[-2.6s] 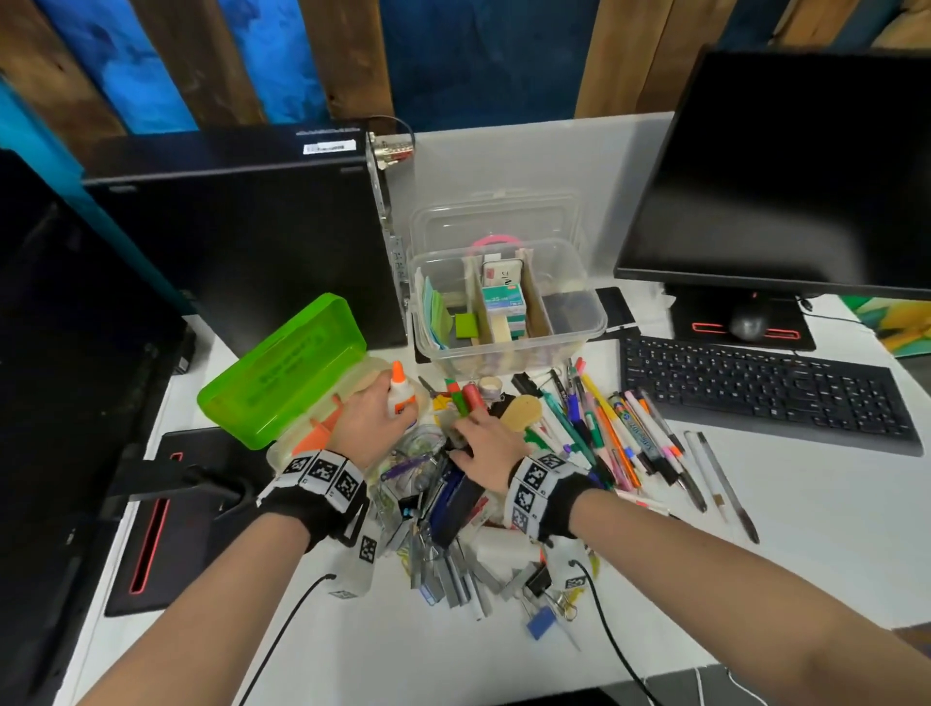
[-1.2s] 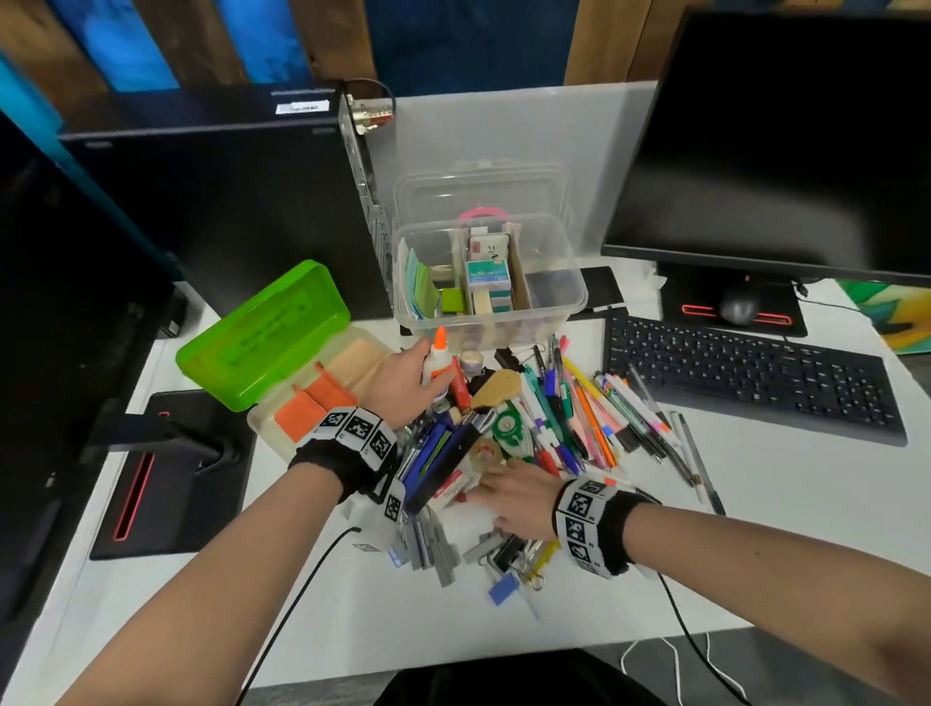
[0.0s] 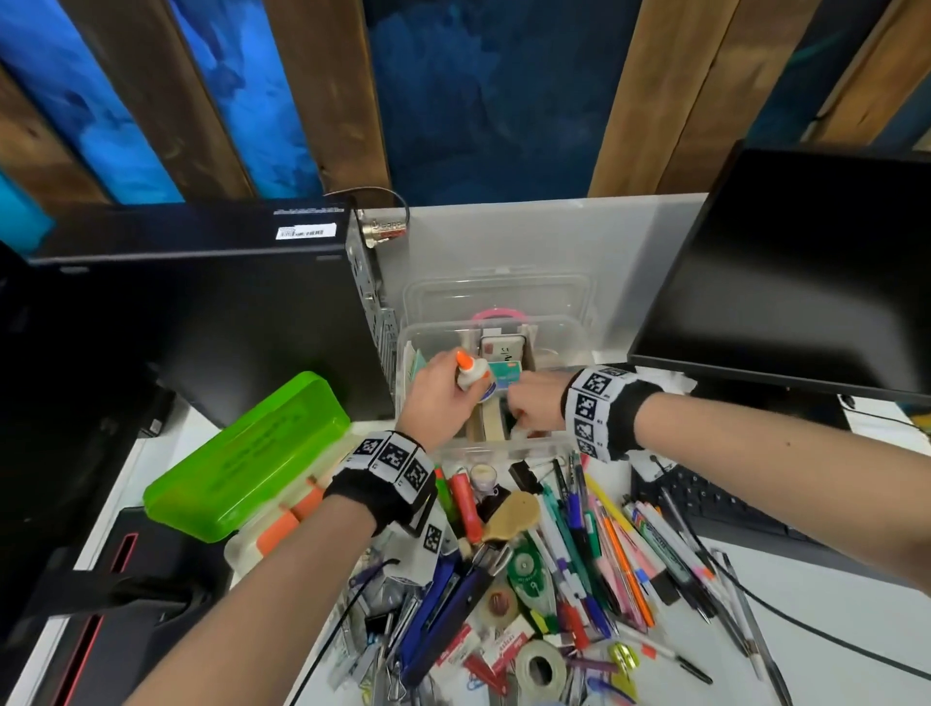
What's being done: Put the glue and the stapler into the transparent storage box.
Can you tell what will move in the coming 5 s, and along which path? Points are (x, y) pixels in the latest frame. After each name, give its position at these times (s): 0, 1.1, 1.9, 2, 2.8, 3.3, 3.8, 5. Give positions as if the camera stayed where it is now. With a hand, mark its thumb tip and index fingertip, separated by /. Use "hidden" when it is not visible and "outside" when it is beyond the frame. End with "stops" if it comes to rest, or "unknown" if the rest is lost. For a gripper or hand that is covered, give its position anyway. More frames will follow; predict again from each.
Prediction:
white glue bottle with orange cap: (473, 374) (521, 381) hidden hidden hidden hidden hidden (514, 427)
left hand: (488, 378)/(481, 362) (529, 393)/(516, 369) (499, 430)/(510, 409) (501, 430)/(508, 407) (495, 429)/(484, 419) (498, 428)/(490, 410) (501, 426)/(495, 411) (462, 529)/(420, 501)
right hand: (516, 420)/(530, 418) (515, 361)/(515, 355) (516, 417)/(524, 418) (518, 412)/(525, 418) (509, 420)/(525, 420) (510, 414)/(517, 414) (513, 413)/(508, 413) (510, 552)/(495, 542)

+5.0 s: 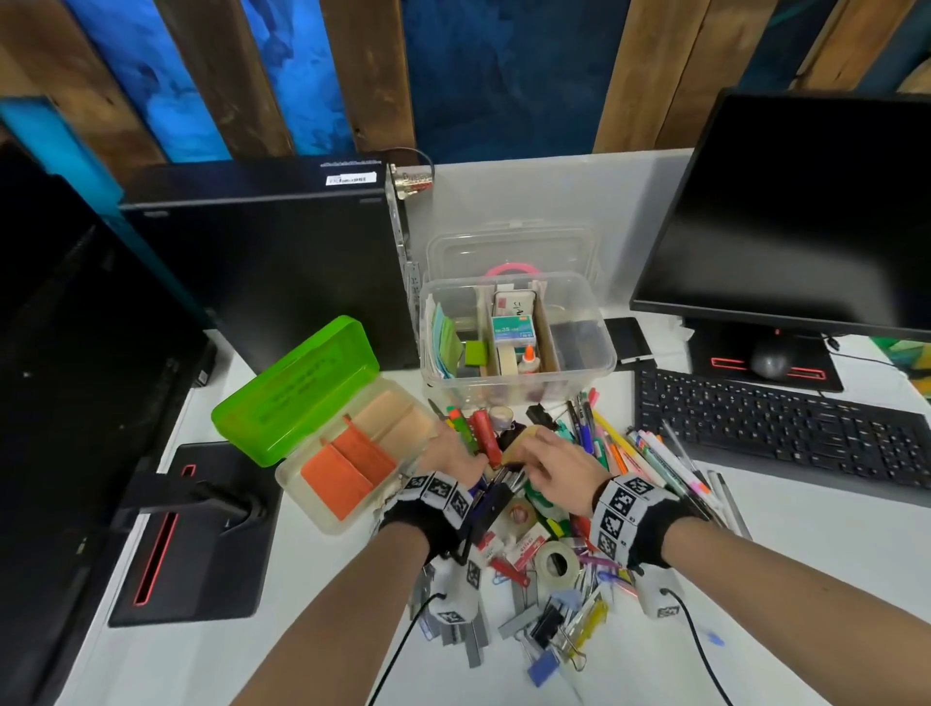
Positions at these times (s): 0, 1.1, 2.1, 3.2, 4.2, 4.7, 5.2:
large dark blue stapler: (487, 509) (490, 500) (492, 423) (474, 351) (511, 280) (551, 263) (548, 267)
slim light blue stapler: hidden (523, 435) (546, 463) stops
left hand: (485, 451)/(446, 431) (485, 508)/(466, 480) (493, 421)/(490, 406) (474, 372)/(452, 373) (472, 321)/(470, 318) (473, 348)/(478, 342) (471, 335)/(473, 332)
right hand: (529, 465)/(515, 459) (516, 442)/(517, 432) (515, 363)/(495, 390) (466, 340)/(470, 341) (524, 259)/(516, 266) (561, 252)/(551, 253) (555, 259)/(547, 260)

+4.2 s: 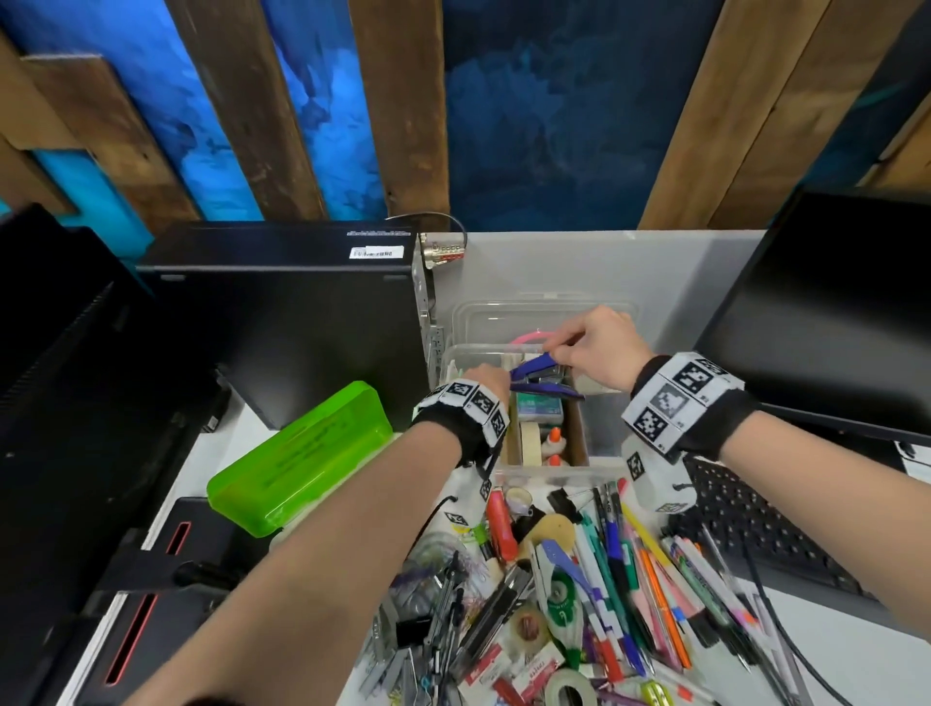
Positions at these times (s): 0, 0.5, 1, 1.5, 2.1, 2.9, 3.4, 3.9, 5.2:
large dark blue stapler: (541, 377) (583, 369) (580, 374) (577, 380) (573, 383) (568, 389) (517, 392) (500, 437) (489, 442)
left hand: (494, 396)/(492, 390) (494, 418)/(499, 412) (492, 410)/(494, 405) (487, 411)/(490, 391) (503, 439)/(493, 423) (495, 443)/(492, 428) (469, 421)/(469, 412) (468, 422)/(467, 412) (468, 425)/(464, 418)
right hand: (556, 345)/(547, 350) (598, 339)/(587, 339) (592, 345)/(582, 345) (585, 352)/(574, 353) (580, 355)/(568, 357) (574, 361)/(563, 362) (517, 367)/(513, 365) (488, 405)/(485, 401) (494, 454)/(488, 433)

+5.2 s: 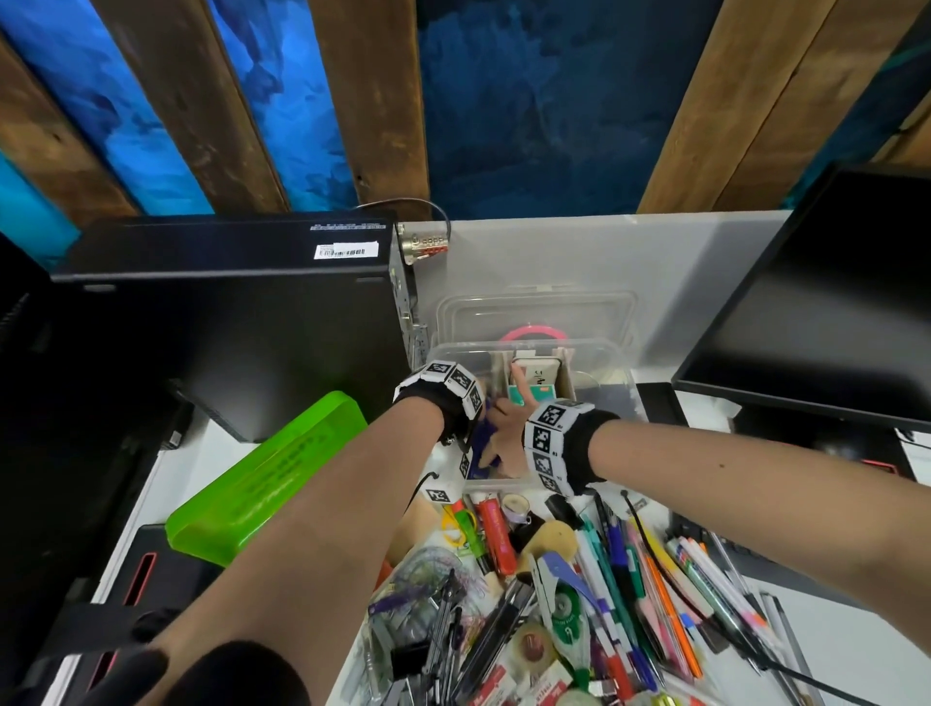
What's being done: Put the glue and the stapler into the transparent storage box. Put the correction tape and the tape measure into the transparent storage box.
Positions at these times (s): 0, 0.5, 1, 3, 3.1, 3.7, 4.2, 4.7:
small red stapler: (498, 536) (498, 536) (498, 536) (498, 536) (498, 536) (498, 536) (488, 516) (486, 505)

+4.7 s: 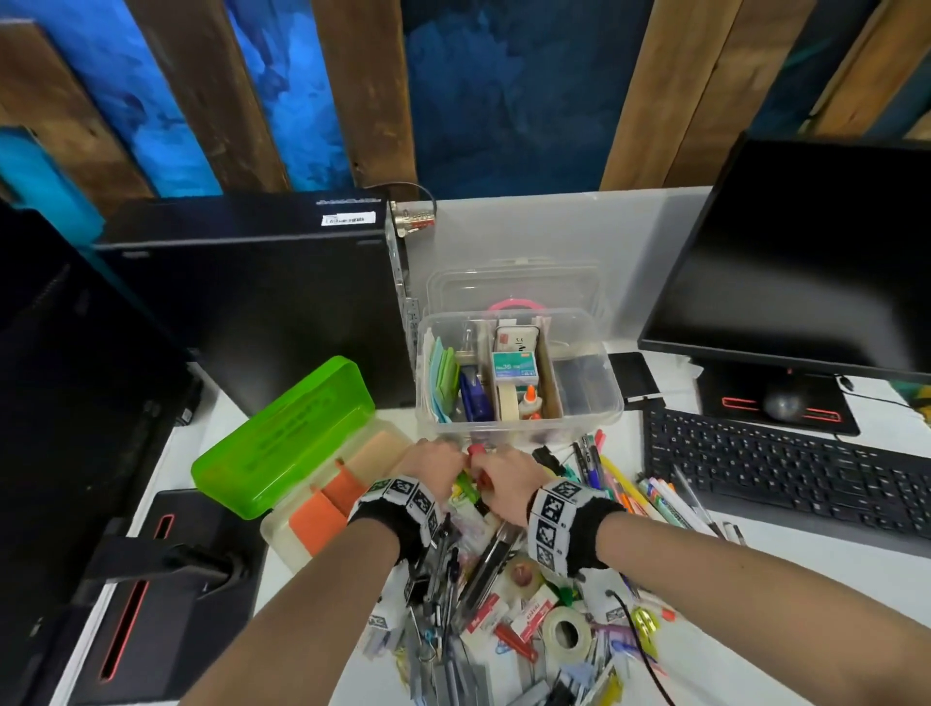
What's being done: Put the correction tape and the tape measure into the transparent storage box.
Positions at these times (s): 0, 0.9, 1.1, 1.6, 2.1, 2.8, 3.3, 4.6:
small red stapler: (477, 454) (477, 369) (480, 369) stops
green cutter with orange tip: (467, 488) (472, 501) (473, 500) (473, 486) (437, 377) (502, 342) hidden (467, 357)
left hand: (449, 479)/(457, 469) (455, 486)/(474, 469) (450, 490)/(465, 475) (460, 469)/(464, 459) (435, 383)/(428, 386) (474, 415)/(485, 405) (468, 411)/(468, 399) (468, 394)/(467, 397)
right hand: (485, 482)/(474, 475) (470, 350)/(473, 343) (473, 346)/(469, 343) (478, 379)/(486, 371) (441, 344)/(456, 368) (515, 337)/(518, 336) (472, 350)/(479, 351) (477, 336)/(479, 338)

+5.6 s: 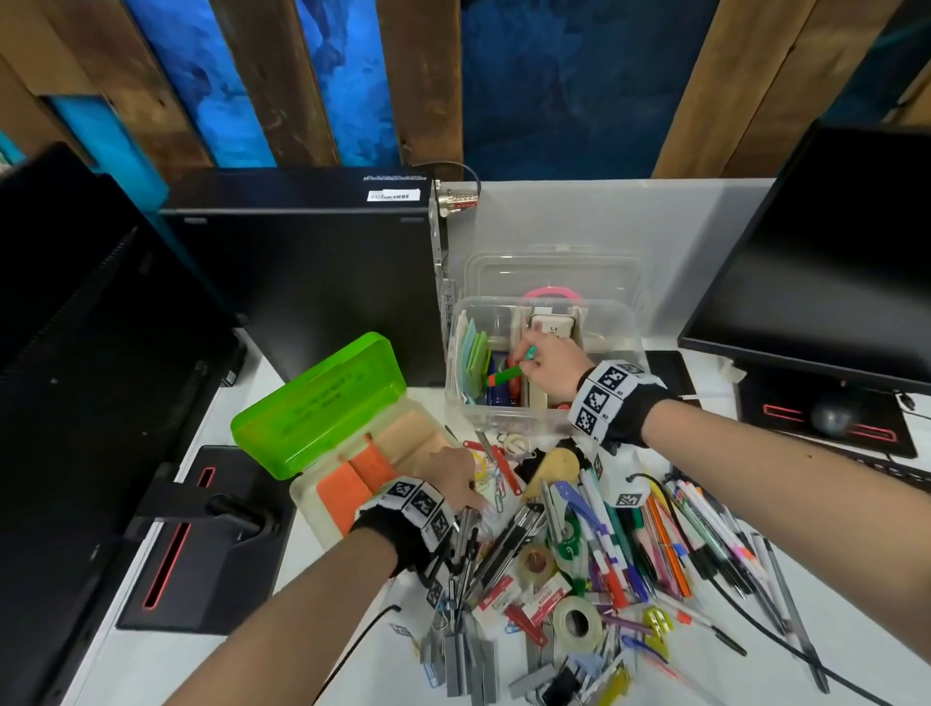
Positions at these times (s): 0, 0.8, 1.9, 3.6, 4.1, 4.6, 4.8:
black and silver metal stapler: (509, 543) (509, 543) (509, 543) (460, 441) (458, 324) (464, 329) (467, 329)
slim light blue stapler: (580, 507) (580, 507) (580, 507) (571, 345) hidden hidden hidden
left hand: (485, 499)/(464, 487) (471, 323)/(451, 330) (522, 348)/(517, 350) (479, 411)/(474, 410) (450, 321)/(439, 316) (456, 329)/(446, 324) (461, 328)/(449, 325)
right hand: (525, 359)/(518, 360) (504, 363)/(519, 362) (537, 374)/(535, 367) (546, 327)/(548, 335) (481, 365)/(488, 365) (483, 384)/(483, 377) (494, 352)/(495, 352)

